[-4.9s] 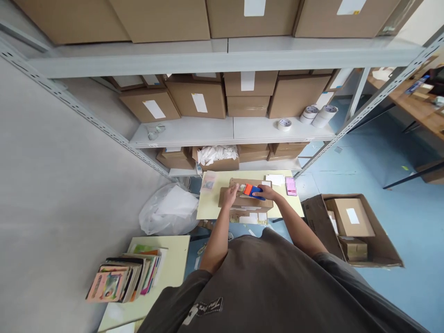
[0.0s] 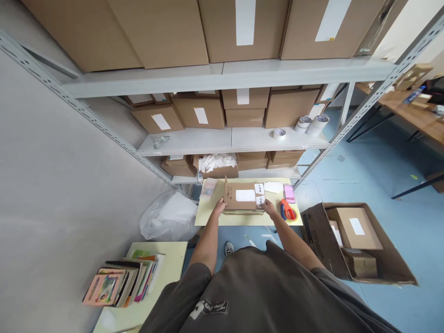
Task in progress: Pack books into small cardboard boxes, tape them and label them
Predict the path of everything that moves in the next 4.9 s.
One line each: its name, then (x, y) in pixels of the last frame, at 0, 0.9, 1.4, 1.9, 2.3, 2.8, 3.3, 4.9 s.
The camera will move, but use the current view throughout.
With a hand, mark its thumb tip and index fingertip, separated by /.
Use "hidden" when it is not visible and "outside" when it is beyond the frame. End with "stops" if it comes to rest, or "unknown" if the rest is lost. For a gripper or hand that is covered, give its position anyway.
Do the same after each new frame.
left hand: (230, 202)/(229, 196) (231, 191)/(229, 185) (229, 188)/(231, 191) (239, 210)/(237, 201) (233, 206)/(235, 205) (232, 206)/(235, 205) (236, 210)/(235, 201) (198, 189)/(198, 187)
right hand: (260, 204)/(261, 202) (268, 199)/(268, 190) (272, 190)/(268, 190) (264, 197)/(262, 195) (260, 187)/(257, 176) (259, 188)/(256, 181) (255, 191)/(251, 181) (204, 188)/(207, 184)

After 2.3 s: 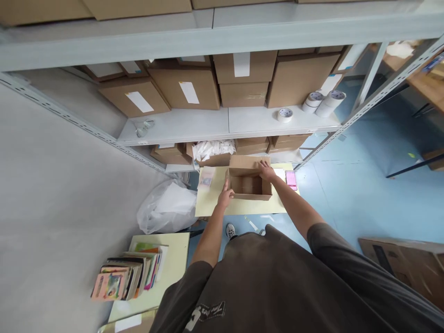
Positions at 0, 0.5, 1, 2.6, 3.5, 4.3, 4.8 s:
small pink book: (206, 178) (206, 178) (206, 178) (200, 179) (244, 170) (240, 183) (240, 183)
left hand: (233, 197)/(235, 196) (232, 197)/(235, 195) (236, 201)/(235, 191) (194, 179)/(194, 176) (239, 173)/(237, 167) (216, 188)/(212, 184) (227, 201)/(232, 190)
right hand: (262, 175)/(258, 163) (260, 176)/(256, 169) (257, 181)/(252, 170) (200, 177)/(203, 172) (249, 173)/(249, 170) (264, 178)/(264, 168) (269, 189)/(269, 180)

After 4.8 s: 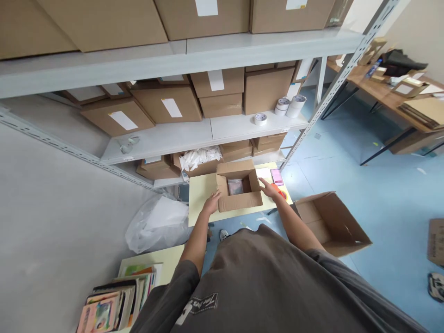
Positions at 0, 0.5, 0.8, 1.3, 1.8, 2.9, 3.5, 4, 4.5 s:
small cardboard box: (238, 186) (232, 184) (228, 185) (226, 185) (225, 187) (234, 184) (234, 186) (233, 189) (229, 188)
orange and blue tape dispenser: (280, 193) (280, 193) (280, 193) (280, 193) (280, 193) (275, 191) (269, 192) (231, 181) (226, 185)
left hand: (219, 205)/(223, 194) (216, 196)/(216, 194) (214, 196)/(204, 188) (213, 174)/(206, 169) (212, 187)/(210, 179) (218, 182)/(216, 180) (218, 184)/(216, 181) (217, 185)/(216, 182) (215, 181)/(219, 181)
right hand: (257, 186)/(256, 178) (253, 182)/(249, 183) (244, 191)/(245, 182) (244, 190)/(251, 183) (244, 187)/(246, 185) (272, 196)/(273, 195) (268, 193)/(269, 194) (230, 183)/(234, 185) (226, 189)/(230, 187)

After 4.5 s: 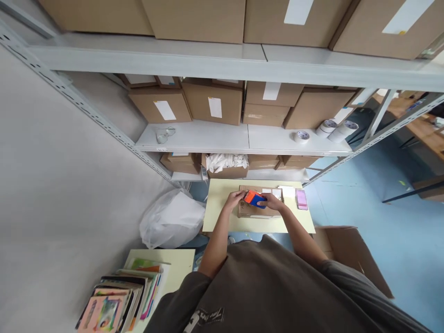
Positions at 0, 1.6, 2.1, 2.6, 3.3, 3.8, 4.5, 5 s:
small cardboard box: (259, 203) (260, 200) (263, 201) (261, 200) (258, 199) (243, 198) (262, 199) (282, 201)
orange and blue tape dispenser: (255, 199) (273, 197) (275, 198) (298, 198) (299, 201) (251, 188) (262, 191) (300, 198)
left hand: (246, 192)/(247, 192) (235, 198)/(236, 200) (244, 195)/(243, 196) (243, 195)/(241, 197) (237, 194)/(238, 196) (220, 194)/(220, 196) (249, 189)/(251, 190) (269, 190)/(266, 191)
right hand: (257, 204)/(259, 202) (272, 199)/(280, 200) (273, 199)/(280, 200) (294, 200)/(301, 200) (296, 201)/(303, 203) (250, 190)/(259, 191) (257, 192)/(267, 189) (298, 197)/(306, 198)

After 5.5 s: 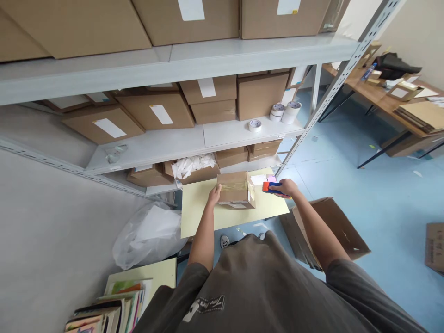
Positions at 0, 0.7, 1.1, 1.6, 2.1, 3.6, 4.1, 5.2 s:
small cardboard box: (234, 191) (224, 200) (244, 200) (241, 197) (220, 195) (228, 190) (229, 184) (226, 188)
orange and blue tape dispenser: (273, 188) (261, 193) (255, 195) (278, 194) (221, 185) (265, 198) stops
left hand: (220, 184)/(223, 186) (206, 195)/(202, 194) (225, 195)/(221, 193) (221, 194)/(220, 192) (196, 186)/(198, 186) (216, 184)/(217, 185) (217, 182)/(218, 180) (230, 184)/(229, 178)

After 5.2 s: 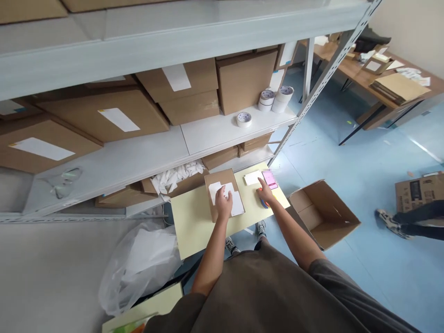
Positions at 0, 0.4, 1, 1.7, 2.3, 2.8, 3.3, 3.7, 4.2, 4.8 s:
white label sheet: hidden (252, 178) (253, 177) (238, 182) (225, 187) (220, 199) (212, 198) (222, 193) (230, 194) (228, 194)
left hand: (229, 192)/(226, 186) (249, 182)/(247, 183) (246, 179)/(249, 181) (230, 179)/(230, 182) (217, 190)/(218, 195) (215, 194)/(211, 186) (213, 202)/(213, 203) (222, 197)/(220, 198) (231, 196)/(227, 196) (230, 196)/(226, 196)
right hand: (258, 191)/(257, 178) (260, 187)/(257, 177) (262, 184)/(258, 176) (248, 181)/(251, 182) (257, 180)/(251, 172) (222, 205)/(226, 204) (221, 208)/(227, 208) (237, 202)/(238, 204) (246, 201)/(245, 203) (246, 201)/(245, 203)

